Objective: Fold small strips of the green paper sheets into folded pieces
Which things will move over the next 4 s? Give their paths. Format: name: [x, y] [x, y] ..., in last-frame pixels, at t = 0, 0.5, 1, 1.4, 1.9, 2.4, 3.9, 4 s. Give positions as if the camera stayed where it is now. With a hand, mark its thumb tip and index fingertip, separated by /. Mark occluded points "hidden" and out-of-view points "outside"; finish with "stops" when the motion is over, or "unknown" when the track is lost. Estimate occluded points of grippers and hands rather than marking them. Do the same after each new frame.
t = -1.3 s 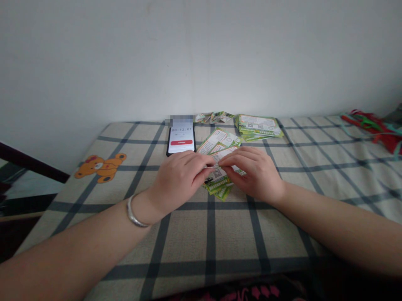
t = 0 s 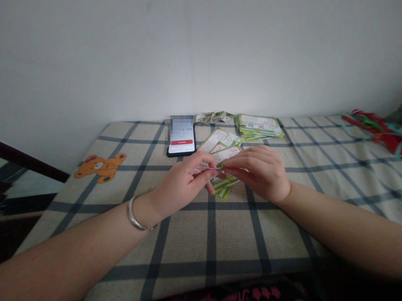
left hand: [214, 171]/[214, 171] [212, 169]/[213, 171] [213, 174]/[215, 176] [213, 173]/[214, 175] [216, 175]/[214, 176] [217, 178]/[211, 178] [216, 172]/[213, 163] [216, 171]/[213, 163]

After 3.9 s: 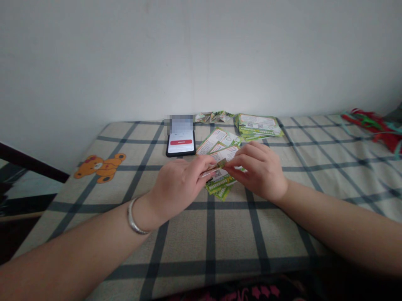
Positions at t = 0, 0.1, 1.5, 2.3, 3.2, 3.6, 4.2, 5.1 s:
small folded green and white printed paper: [217, 166] [215, 166] [216, 170] [211, 168] [208, 173] [208, 172] [216, 171] [211, 173]
left hand: [215, 172]/[212, 164] [215, 171]/[212, 163] [209, 171]/[210, 176] [212, 168]/[213, 173] [215, 169]/[215, 178] [215, 170]/[213, 180] [215, 171]/[212, 175] [210, 171]/[211, 175]
right hand: [226, 168]/[229, 169] [228, 165]/[231, 166] [229, 172]/[231, 175] [227, 168]/[223, 167] [228, 175]/[219, 173] [227, 182]/[217, 177] [221, 171]/[220, 173] [223, 175]/[222, 176]

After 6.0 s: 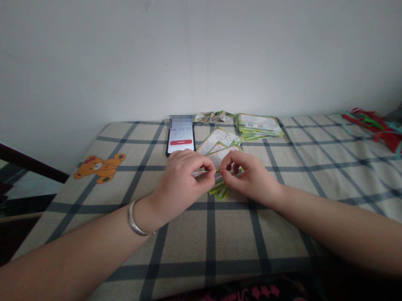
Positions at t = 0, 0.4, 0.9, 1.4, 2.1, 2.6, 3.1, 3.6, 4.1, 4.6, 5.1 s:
left hand: [209, 170]/[211, 174] [209, 173]/[211, 177] [204, 167]/[206, 169] [210, 167]/[209, 156] [207, 171]/[216, 166] [209, 171]/[216, 172] [209, 172]/[213, 173] [205, 166]/[207, 166] [211, 171]/[212, 170] [211, 169]/[213, 168] [214, 169]/[216, 172]
right hand: [222, 174]/[223, 175] [223, 177]/[223, 178] [228, 168]/[230, 168] [228, 155]/[231, 150] [224, 159]/[234, 151] [220, 167]/[223, 162] [222, 166]/[223, 164] [224, 169]/[218, 166] [220, 169]/[222, 170] [221, 167]/[223, 169] [224, 170]/[224, 174]

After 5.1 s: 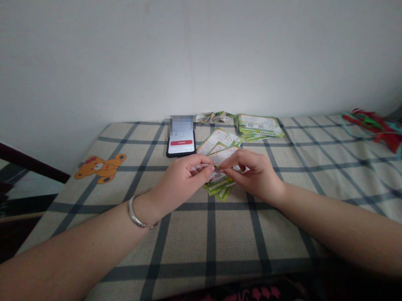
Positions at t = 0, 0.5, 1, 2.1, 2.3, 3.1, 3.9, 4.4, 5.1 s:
small folded green and white printed paper: [212, 170] [208, 175] [212, 172] [213, 171] [214, 171] [214, 169] [217, 161] stops
left hand: [214, 168]/[216, 171] [213, 170]/[216, 174] [211, 170]/[213, 174] [211, 170]/[212, 177] [210, 170]/[212, 177] [210, 167]/[212, 170] [213, 171]/[218, 152] [217, 181]/[217, 145] [213, 175]/[213, 148]
right hand: [224, 169]/[224, 173] [230, 180]/[219, 177] [223, 180]/[222, 180] [222, 174]/[222, 174] [224, 174]/[223, 172] [219, 170]/[223, 171] [228, 152]/[234, 157] [226, 153]/[233, 156] [218, 168]/[220, 156]

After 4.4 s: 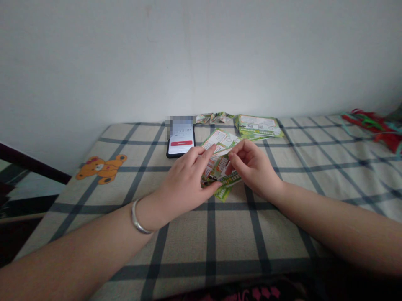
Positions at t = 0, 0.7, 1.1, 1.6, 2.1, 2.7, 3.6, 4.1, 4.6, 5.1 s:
small folded green and white printed paper: [216, 166] [214, 163] [213, 164] [214, 165] [216, 165] [215, 167] [214, 169] [213, 171] [211, 170] [210, 171]
left hand: [216, 182]/[216, 147] [213, 177]/[212, 150] [215, 176]/[211, 159] [217, 173]/[216, 157] [214, 172]/[215, 156] [209, 172]/[218, 157] [203, 173]/[207, 170] [202, 173]/[206, 175] stops
right hand: [226, 155]/[233, 158] [217, 170]/[219, 158] [218, 169]/[217, 155] [217, 170]/[216, 158] [221, 168]/[215, 155] [227, 169]/[216, 161] [228, 174]/[217, 170] [228, 177]/[216, 173] [227, 178]/[216, 177] [227, 181]/[214, 179]

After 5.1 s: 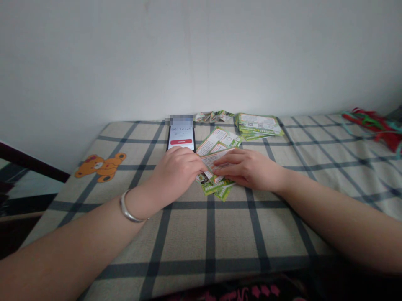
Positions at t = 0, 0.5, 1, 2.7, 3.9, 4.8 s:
left hand: [201, 169]/[205, 172] [203, 172]/[203, 173] [205, 177]/[207, 173] [207, 174]/[205, 175] [208, 172]/[200, 176] [205, 175]/[200, 179]

